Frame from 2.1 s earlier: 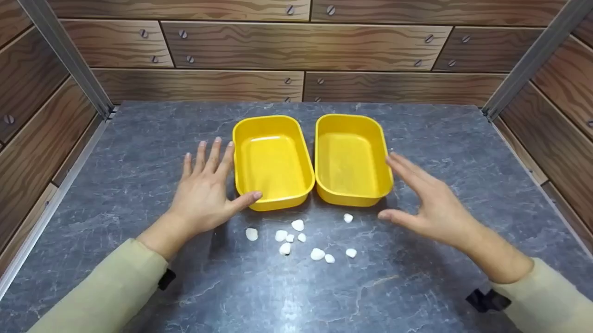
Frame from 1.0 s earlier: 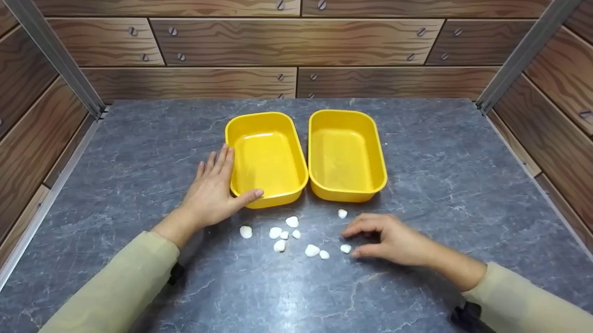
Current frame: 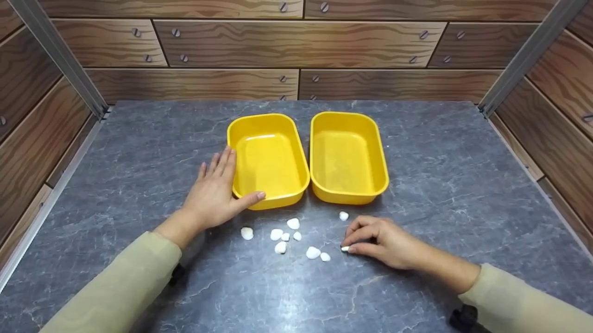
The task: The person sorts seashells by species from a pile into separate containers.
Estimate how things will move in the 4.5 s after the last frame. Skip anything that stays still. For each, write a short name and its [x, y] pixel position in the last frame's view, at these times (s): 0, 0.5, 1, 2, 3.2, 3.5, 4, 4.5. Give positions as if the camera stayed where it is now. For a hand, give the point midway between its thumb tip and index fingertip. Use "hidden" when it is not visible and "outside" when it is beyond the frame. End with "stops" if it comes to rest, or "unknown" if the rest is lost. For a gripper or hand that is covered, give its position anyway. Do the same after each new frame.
small white seashell: [345, 249] [346, 243] [337, 218] [275, 155] [257, 184] stops
right hand: [351, 251] [352, 244] [344, 221] [285, 159] [291, 150] [317, 152] [353, 182] [360, 221]

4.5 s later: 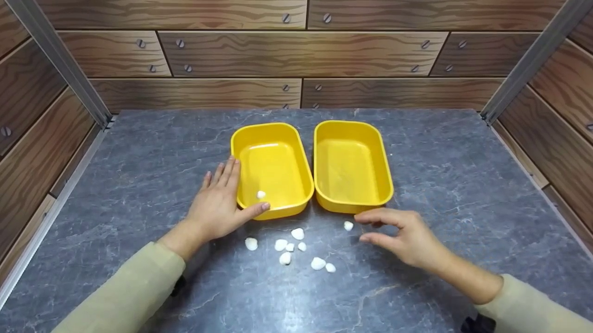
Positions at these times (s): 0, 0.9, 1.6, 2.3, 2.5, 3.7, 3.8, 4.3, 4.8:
small white seashell with dark mark: [348, 226] [347, 226] [348, 235] [351, 239] stops
right hand: [365, 232] [357, 236] stops

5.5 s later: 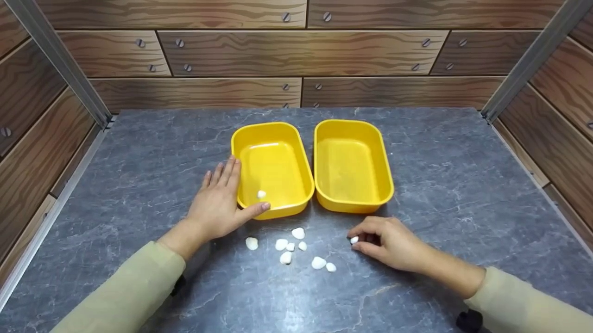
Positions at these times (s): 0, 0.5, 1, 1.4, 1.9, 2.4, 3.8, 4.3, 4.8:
small white seashell with dark mark: [354, 240] [348, 237] [327, 197] [298, 173] [280, 153] [272, 152] [267, 159] stops
right hand: [356, 243] [353, 238] [334, 203] [305, 178] [289, 158] [281, 157] [302, 171] [325, 220] [342, 258]

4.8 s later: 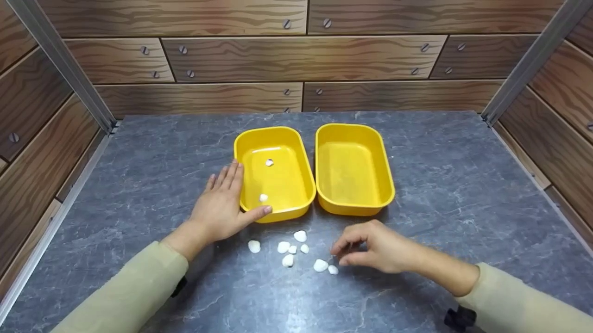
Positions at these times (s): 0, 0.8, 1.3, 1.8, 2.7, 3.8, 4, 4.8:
right hand: [343, 261] [340, 274] [338, 272] [338, 271] stops

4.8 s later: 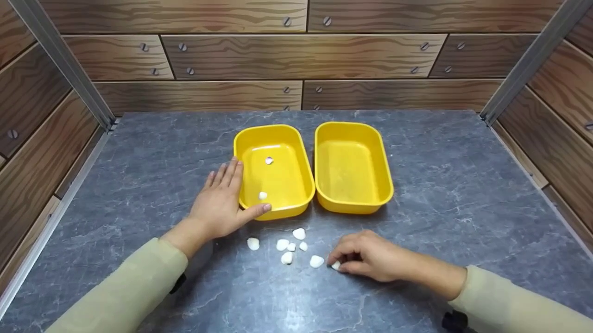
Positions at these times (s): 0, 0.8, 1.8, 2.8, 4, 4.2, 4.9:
small white seashell: [336, 265] [338, 260] [283, 157] [271, 160] [265, 173] stops
right hand: [341, 268] [343, 262] [292, 161] [279, 164] [307, 215] [310, 234] [312, 247]

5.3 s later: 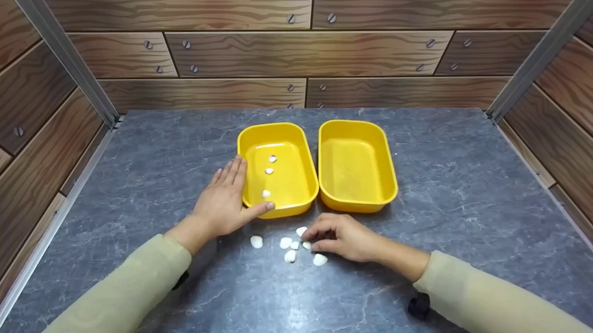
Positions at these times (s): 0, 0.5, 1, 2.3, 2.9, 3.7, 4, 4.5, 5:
small cream-white seashell: [307, 245] [307, 245] [307, 245] [311, 245] [309, 242] [309, 243] [309, 243] [311, 241] [309, 186]
right hand: [315, 246] [314, 246] [314, 247] [317, 248] [316, 245] [316, 245] [317, 245] [319, 245] [317, 193]

